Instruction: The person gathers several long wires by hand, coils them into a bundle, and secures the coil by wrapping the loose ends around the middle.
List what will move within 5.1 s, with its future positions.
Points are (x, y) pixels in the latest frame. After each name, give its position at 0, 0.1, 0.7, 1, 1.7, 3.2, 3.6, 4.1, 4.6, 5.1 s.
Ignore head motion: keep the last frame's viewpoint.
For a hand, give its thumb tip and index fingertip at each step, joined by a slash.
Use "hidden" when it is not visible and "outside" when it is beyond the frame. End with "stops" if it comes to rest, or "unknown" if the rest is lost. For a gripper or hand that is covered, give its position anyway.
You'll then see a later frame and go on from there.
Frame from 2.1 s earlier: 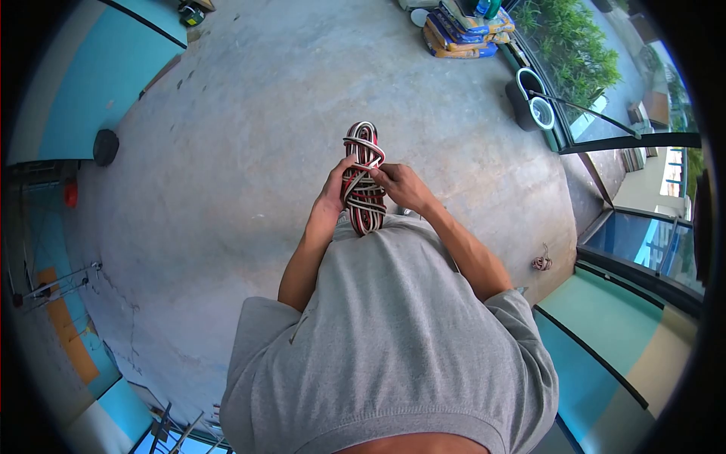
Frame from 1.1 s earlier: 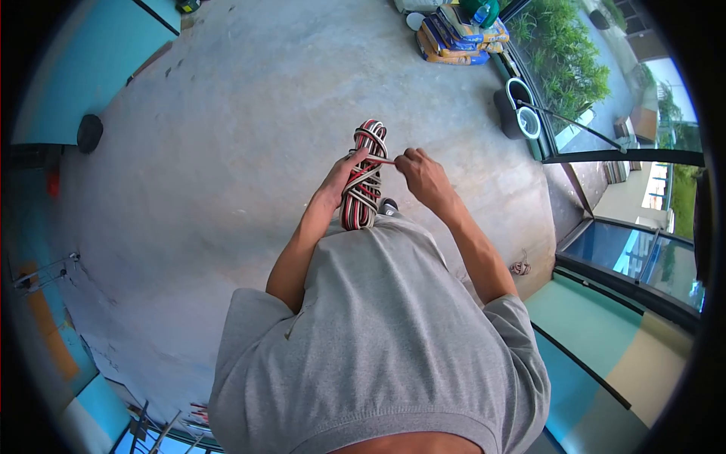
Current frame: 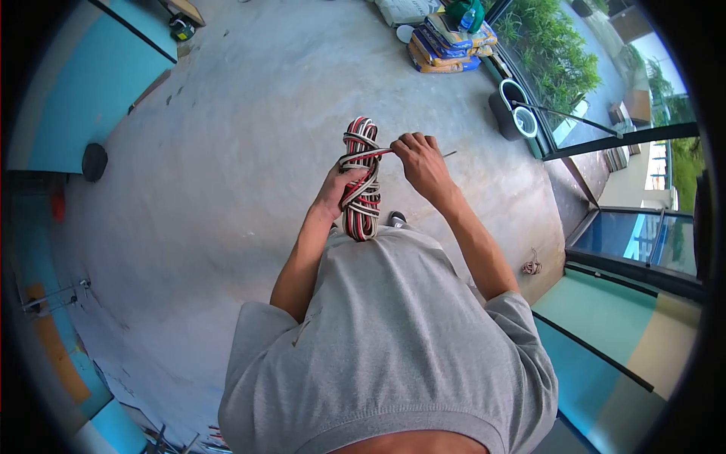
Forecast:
left hand: (365, 171)/(371, 165) (367, 170)/(372, 165) (351, 171)/(358, 161) (353, 170)/(361, 161) (359, 170)/(370, 167) (359, 171)/(364, 162) (361, 168)/(367, 160) (361, 169)/(368, 160) (366, 170)/(369, 159) (370, 171)/(369, 158)
right hand: (407, 155)/(395, 148) (406, 159)/(395, 152) (377, 159)/(378, 145) (426, 156)/(426, 147) (448, 138)/(445, 129) (435, 147)/(428, 160) (444, 175)/(443, 179) (451, 188)/(444, 192) (469, 168)/(466, 156) (408, 166)/(405, 149)

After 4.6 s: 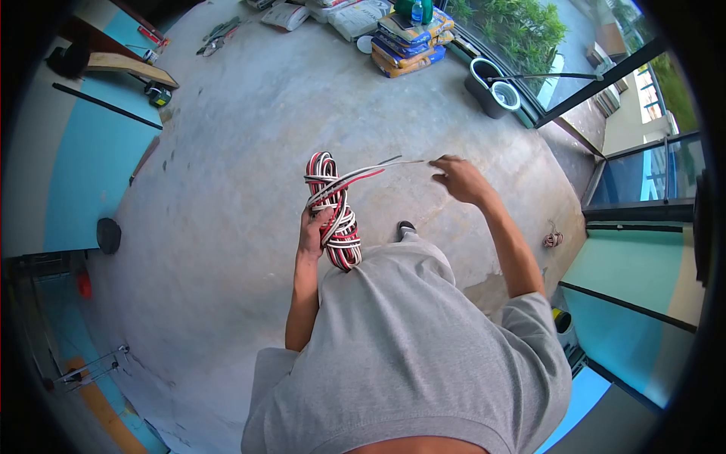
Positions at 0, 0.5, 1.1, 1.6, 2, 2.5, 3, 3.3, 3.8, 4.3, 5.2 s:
left hand: (330, 208)/(334, 197) (334, 209)/(333, 196) (324, 208)/(329, 201) (320, 240)/(319, 226) (319, 241)/(317, 226) (319, 239)/(318, 226) (318, 237)/(318, 224) (316, 228)/(318, 216) (315, 215)/(317, 204) stops
right hand: (435, 175)/(430, 163) (368, 194)/(362, 179) (326, 214)/(324, 198) (290, 241)/(277, 232) (284, 237)/(276, 226) (284, 225)/(279, 218) (288, 227)/(286, 223) (291, 222)/(290, 218) (294, 228)/(292, 225) (298, 231)/(295, 228) (320, 229)/(319, 228)

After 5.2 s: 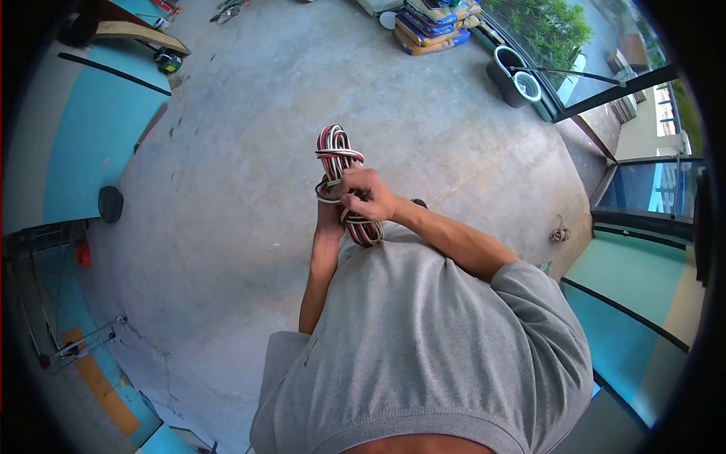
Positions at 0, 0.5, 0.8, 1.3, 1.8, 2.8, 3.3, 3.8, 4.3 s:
left hand: (339, 180)/(345, 175) (342, 181)/(346, 175) (344, 185)/(343, 177) (346, 186)/(343, 182) (346, 186)/(328, 177) (354, 187)/(326, 172) (355, 190)/(323, 171) (358, 192)/(332, 175) (354, 195)/(325, 175)
right hand: (348, 200)/(346, 199) (346, 202)/(347, 197) (356, 204)/(349, 194) (356, 184)/(358, 180) (365, 180)/(371, 173) (373, 175)/(359, 181) (361, 200)/(365, 197) (356, 173)/(357, 183) (351, 182)/(360, 177)

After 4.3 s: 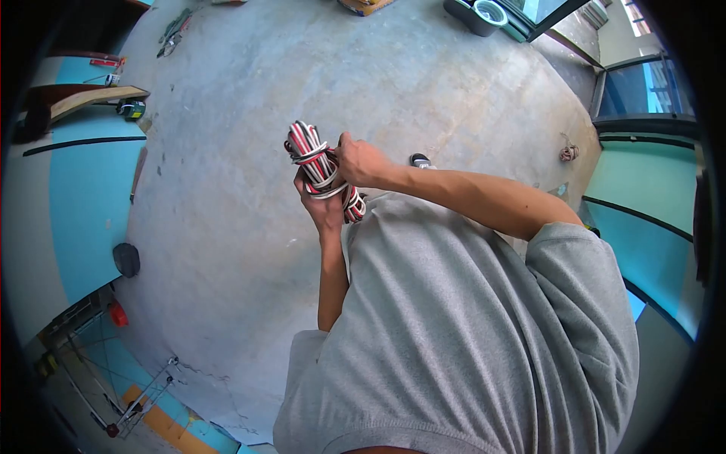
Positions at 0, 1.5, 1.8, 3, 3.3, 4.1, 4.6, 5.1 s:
red, white and black wire bundle: (324, 173) (341, 176) (341, 175) (334, 185) (333, 178) (339, 172) (340, 173) (338, 185)
left hand: (344, 174)/(309, 163) (337, 177)/(327, 167) (333, 182)/(327, 163) (332, 192)/(328, 170) (308, 199)/(331, 165) (303, 191)/(347, 147) (310, 188)/(350, 152) (292, 194)/(338, 152)
right hand: (338, 161)/(345, 152) (336, 145)/(341, 157) (338, 147)/(345, 149) (344, 174)/(344, 163) (344, 174)/(339, 165) (358, 145)/(355, 139) (360, 123)/(368, 128) (383, 111)/(375, 99)

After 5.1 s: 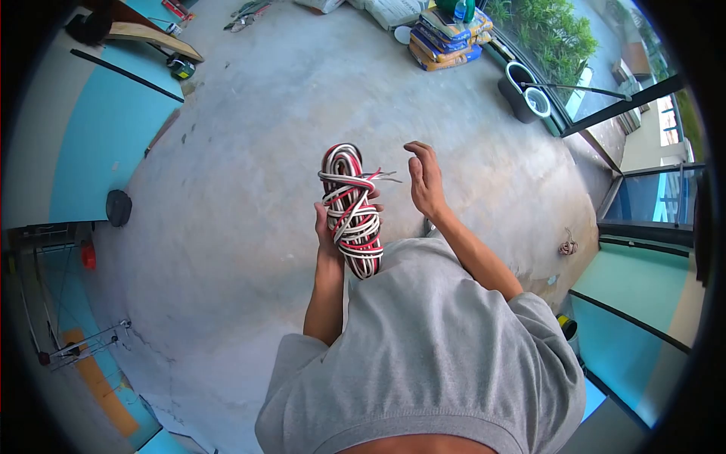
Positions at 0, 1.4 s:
red, white and black wire bundle: (352, 210) (342, 221)
left hand: (311, 203)/(361, 182) (325, 207)/(335, 203)
right hand: (410, 159)/(407, 148) (346, 214)/(362, 201)

